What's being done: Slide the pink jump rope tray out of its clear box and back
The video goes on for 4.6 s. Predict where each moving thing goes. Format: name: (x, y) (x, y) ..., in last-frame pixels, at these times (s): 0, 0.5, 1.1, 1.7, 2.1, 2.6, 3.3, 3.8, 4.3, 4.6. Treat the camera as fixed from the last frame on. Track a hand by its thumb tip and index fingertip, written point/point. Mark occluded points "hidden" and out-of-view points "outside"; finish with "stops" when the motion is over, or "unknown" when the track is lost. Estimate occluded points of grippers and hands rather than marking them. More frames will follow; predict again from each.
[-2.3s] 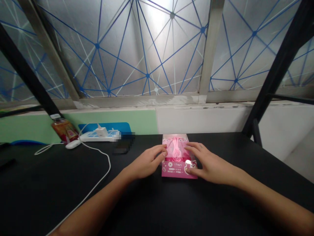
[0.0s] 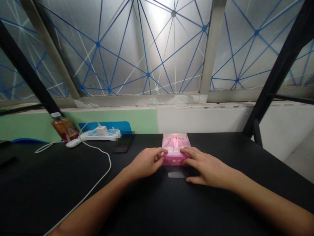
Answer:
clear plastic box: (177, 149) (178, 151) (176, 150) (177, 151) (178, 150) (178, 149) (179, 142) (177, 137) stops
pink and white cardboard tray: (177, 153) (178, 155) (177, 154) (178, 155) (178, 155) (179, 155) (181, 169) (185, 196) stops
pink jump rope: (176, 145) (177, 146) (176, 145) (176, 146) (177, 145) (177, 146) (180, 152) (185, 177) (185, 177) (182, 176)
left hand: (164, 159)/(168, 155) (169, 160)/(170, 158) (167, 160)/(171, 154) (163, 163)/(170, 148) (167, 160)/(172, 152) (166, 153)/(171, 151) (169, 149)/(170, 144) (168, 144)/(169, 138) (172, 165)/(173, 159) (168, 166)/(170, 161)
right hand: (189, 181)/(184, 166) (191, 162)/(186, 158) (189, 159)/(183, 154) (195, 164)/(183, 155) (191, 158)/(186, 155) (191, 161)/(187, 155) (197, 199)/(182, 206) outside (191, 169)/(187, 160) (189, 165)/(186, 159)

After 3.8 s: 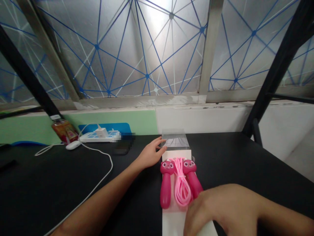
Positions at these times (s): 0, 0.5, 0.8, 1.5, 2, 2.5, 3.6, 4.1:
clear plastic box: (175, 140) (173, 142) (173, 142) (173, 142) (173, 142) (172, 142) (177, 147) (177, 148)
pink and white cardboard tray: (183, 201) (183, 198) (183, 198) (183, 198) (180, 196) (181, 193) (181, 176) (180, 167)
pink jump rope: (182, 182) (182, 181) (180, 180) (180, 179) (178, 179) (178, 179) (178, 160) (178, 151)
left hand: (166, 148)/(167, 141) (170, 169)/(171, 163) (166, 170)/(168, 164) (168, 172)/(169, 162) (168, 171)/(169, 161) (163, 156)/(165, 148) (165, 161)/(171, 157) (166, 159)/(171, 157)
right hand: outside (189, 173)/(185, 164) (187, 169)/(184, 163) (186, 170)/(183, 163) (173, 207)/(165, 183) (177, 209)/(167, 183) (177, 199)/(170, 178) (179, 203)/(176, 189)

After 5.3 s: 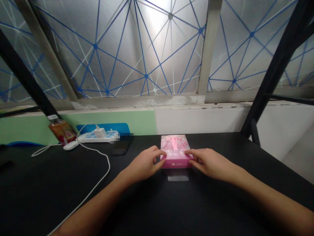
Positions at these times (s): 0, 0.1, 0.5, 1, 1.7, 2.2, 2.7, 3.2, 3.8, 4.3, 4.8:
right hand: (192, 162)/(185, 155) (193, 165)/(184, 155) (192, 163)/(186, 155) (190, 168)/(187, 165) (190, 179)/(187, 167) (190, 163)/(185, 160) (189, 161)/(184, 161) (189, 161)/(184, 160) (190, 161)/(183, 160) (194, 162)/(184, 160) (189, 159)/(185, 159)

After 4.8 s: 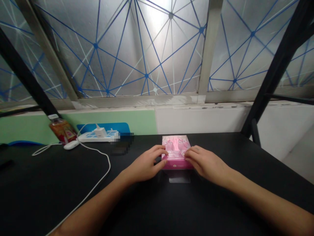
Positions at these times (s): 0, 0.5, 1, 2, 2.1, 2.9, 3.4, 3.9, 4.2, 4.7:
clear plastic box: (177, 151) (177, 146) (176, 142) (176, 138) (176, 139) (177, 140) (178, 145) (179, 148) (176, 150) (177, 152)
pink and white cardboard tray: (177, 157) (179, 160) (180, 173) (183, 187) (184, 184) (183, 183) (182, 174) (181, 166) (179, 163) (178, 159)
pink jump rope: (176, 147) (177, 151) (179, 156) (181, 164) (181, 164) (181, 161) (180, 155) (180, 153) (177, 152) (177, 150)
left hand: (166, 162)/(171, 156) (167, 159)/(170, 154) (168, 150)/(167, 146) (170, 150)/(172, 144) (170, 153)/(171, 145) (170, 155)/(172, 146) (165, 155)/(172, 151) (167, 161)/(172, 156) (169, 164)/(170, 157) (171, 172)/(172, 157)
right hand: (189, 160)/(185, 161) (186, 190)/(178, 179) (195, 208)/(184, 213) (205, 233)/(181, 214) outside/(182, 210) (198, 233)/(181, 199) (194, 214)/(179, 184) (194, 200)/(179, 182) (192, 177)/(183, 170) (190, 168)/(186, 152)

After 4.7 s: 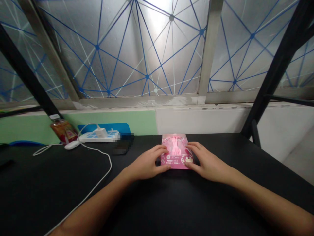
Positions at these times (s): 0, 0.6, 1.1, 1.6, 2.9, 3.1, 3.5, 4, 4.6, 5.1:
clear plastic box: (175, 149) (174, 149) (175, 148) (171, 142) (177, 151) (176, 150) (172, 150) (173, 150) (174, 145) (179, 138)
pink and white cardboard tray: (176, 155) (175, 153) (175, 152) (172, 147) (177, 155) (176, 154) (173, 154) (174, 154) (175, 163) (188, 191)
pink jump rope: (175, 147) (174, 144) (174, 143) (171, 139) (176, 146) (175, 145) (171, 146) (173, 146) (174, 149) (188, 173)
left hand: (169, 167)/(171, 153) (160, 159)/(167, 154) (162, 158)/(167, 154) (161, 152)/(166, 148) (168, 160)/(172, 153) (167, 160)/(171, 153) (161, 160)/(168, 153) (163, 155)/(168, 153) (164, 155)/(167, 149) (171, 145)/(171, 142)
right hand: (188, 163)/(184, 149) (191, 161)/(184, 154) (190, 159)/(183, 152) (182, 169)/(180, 157) (190, 160)/(183, 153) (191, 159)/(183, 152) (186, 159)/(181, 152) (185, 160)/(181, 150) (182, 188)/(174, 187) outside

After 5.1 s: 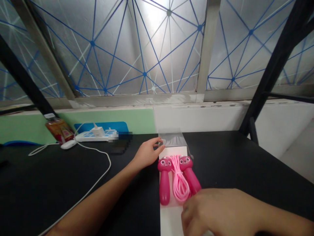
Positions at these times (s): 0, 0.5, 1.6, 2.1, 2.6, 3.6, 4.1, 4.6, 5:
clear plastic box: (172, 139) (170, 141) (167, 143) (167, 143) (167, 143) (167, 144) (169, 146) (171, 149) (174, 148)
pink and white cardboard tray: (180, 197) (178, 205) (174, 208) (173, 202) (175, 197) (176, 207) (178, 188) (175, 179) (177, 182)
pink jump rope: (179, 179) (176, 186) (173, 187) (173, 183) (173, 180) (171, 185) (174, 174) (172, 163) (175, 161)
left hand: (164, 147)/(164, 143) (161, 148)/(163, 144) (158, 180)/(159, 170) (159, 173)/(161, 165) (162, 171)/(165, 163) (156, 157)/(161, 152) (155, 160)/(164, 155) (159, 164)/(168, 159) (160, 162)/(169, 158)
right hand: outside outside (178, 175)/(174, 167) (177, 170)/(176, 163) (167, 207)/(159, 184) (171, 222)/(161, 190) (171, 200)/(166, 172) (170, 207)/(164, 181) outside/(169, 208)

